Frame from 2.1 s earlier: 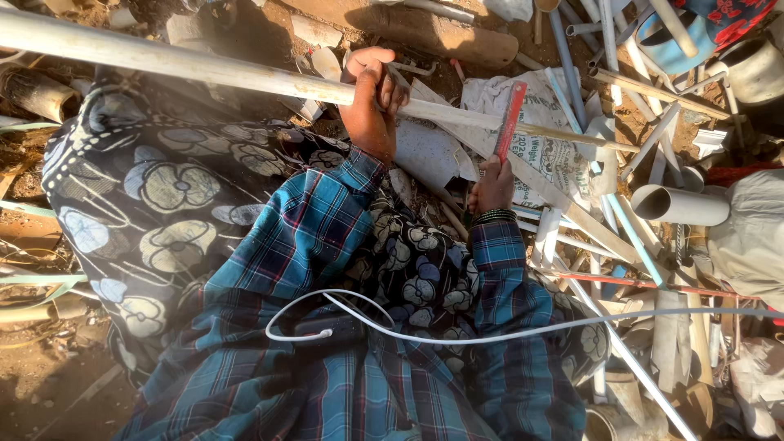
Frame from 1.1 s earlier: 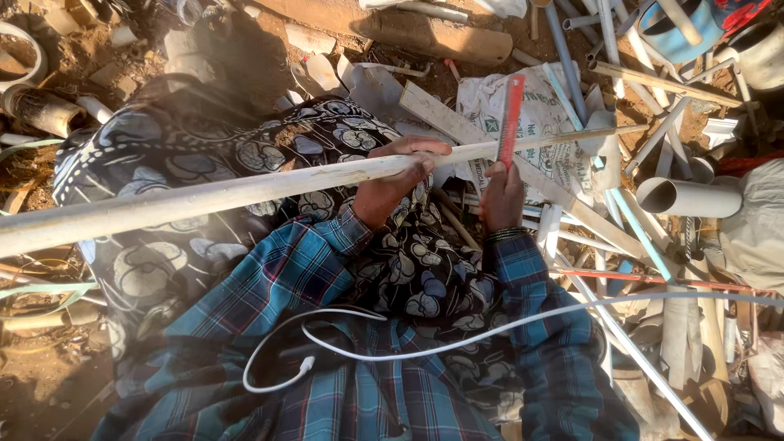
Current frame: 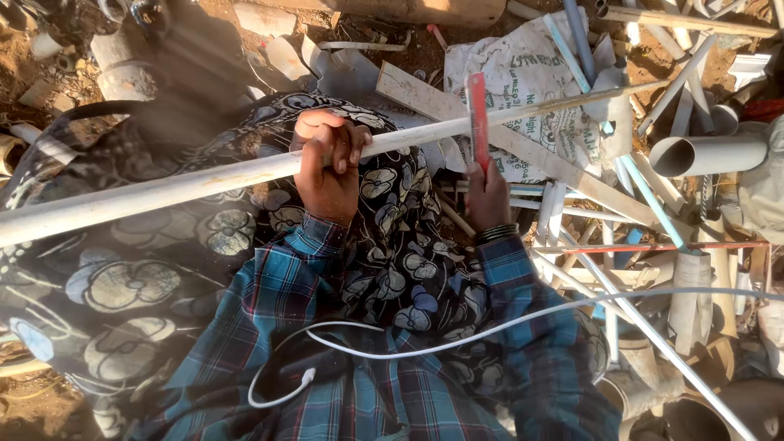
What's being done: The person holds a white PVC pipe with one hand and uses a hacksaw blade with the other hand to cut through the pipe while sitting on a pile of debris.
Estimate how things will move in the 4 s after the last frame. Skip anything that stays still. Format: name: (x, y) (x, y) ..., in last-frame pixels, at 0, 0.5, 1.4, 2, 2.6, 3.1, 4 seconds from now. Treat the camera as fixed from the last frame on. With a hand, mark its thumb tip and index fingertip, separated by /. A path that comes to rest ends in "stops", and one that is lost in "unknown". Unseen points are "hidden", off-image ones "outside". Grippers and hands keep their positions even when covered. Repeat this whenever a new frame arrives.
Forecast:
long white PVC pipe: (343, 151) (343, 146) (330, 146) (323, 147) (333, 140) (333, 150) (332, 151)
red hacksaw blade: (479, 124) (476, 122) (479, 118) (493, 115) (402, 143) (444, 125) (412, 139)
left hand: (324, 129)/(335, 125) (298, 126)/(308, 116) (298, 123)/(307, 120) (292, 120)/(306, 120) (306, 119)/(301, 111) (315, 132)/(311, 122) (310, 128)/(313, 120)
right hand: (474, 164)/(474, 169) (477, 156)/(466, 170) (480, 154)/(470, 170) (489, 147)/(477, 163) (415, 182)/(418, 179) (450, 159)/(445, 169) (426, 175)/(431, 177)

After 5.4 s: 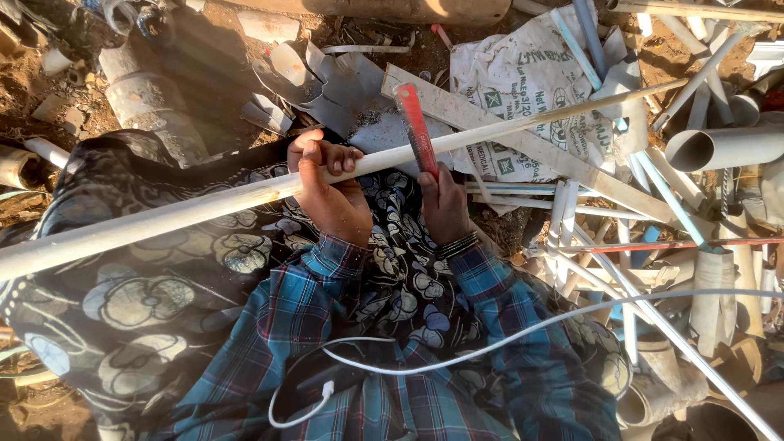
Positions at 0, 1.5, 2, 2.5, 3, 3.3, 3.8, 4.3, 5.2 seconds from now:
long white PVC pipe: (349, 168) (323, 167) (343, 172) (339, 165) (345, 160) (345, 159) (355, 160) (357, 157) (340, 161)
red hacksaw blade: (418, 132) (424, 143) (462, 137) (537, 113) (542, 127) (493, 141) (535, 127) (539, 115) (518, 115)
left hand: (314, 147)/(320, 143) (349, 146)/(333, 130) (341, 149)/(331, 135) (344, 152)/(335, 134) (329, 147)/(320, 132) (332, 147)/(324, 133) (335, 149)/(327, 136) (337, 147)/(329, 132) (336, 141)/(330, 128)
right hand: (435, 175)/(434, 178) (441, 177)/(442, 180) (468, 172)/(468, 176) (519, 153)/(521, 153) (541, 160)/(535, 173) (504, 181)/(503, 187) (526, 162)/(525, 173) (515, 168)/(528, 151) (513, 168)/(511, 173)

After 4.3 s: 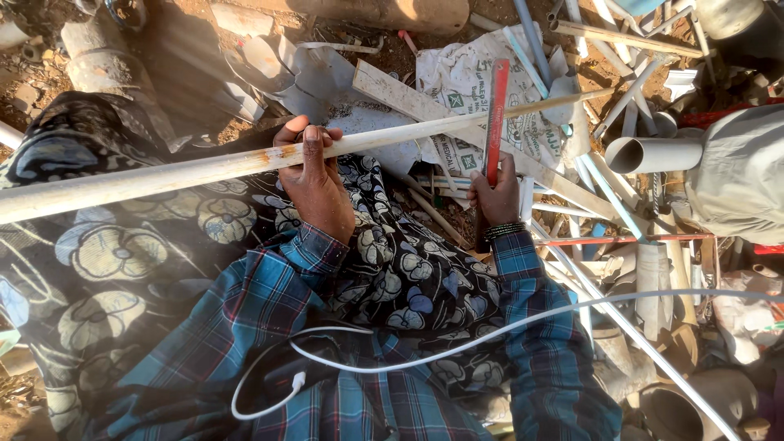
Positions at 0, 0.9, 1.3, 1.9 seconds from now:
long white PVC pipe: (328, 146) (311, 148) (315, 148) (328, 152)
red hacksaw blade: (495, 124) (477, 121) (463, 130) (481, 134)
right hand: (474, 171)/(486, 157) (472, 170)/(470, 175) (469, 175)/(460, 176) (482, 176)/(487, 168)

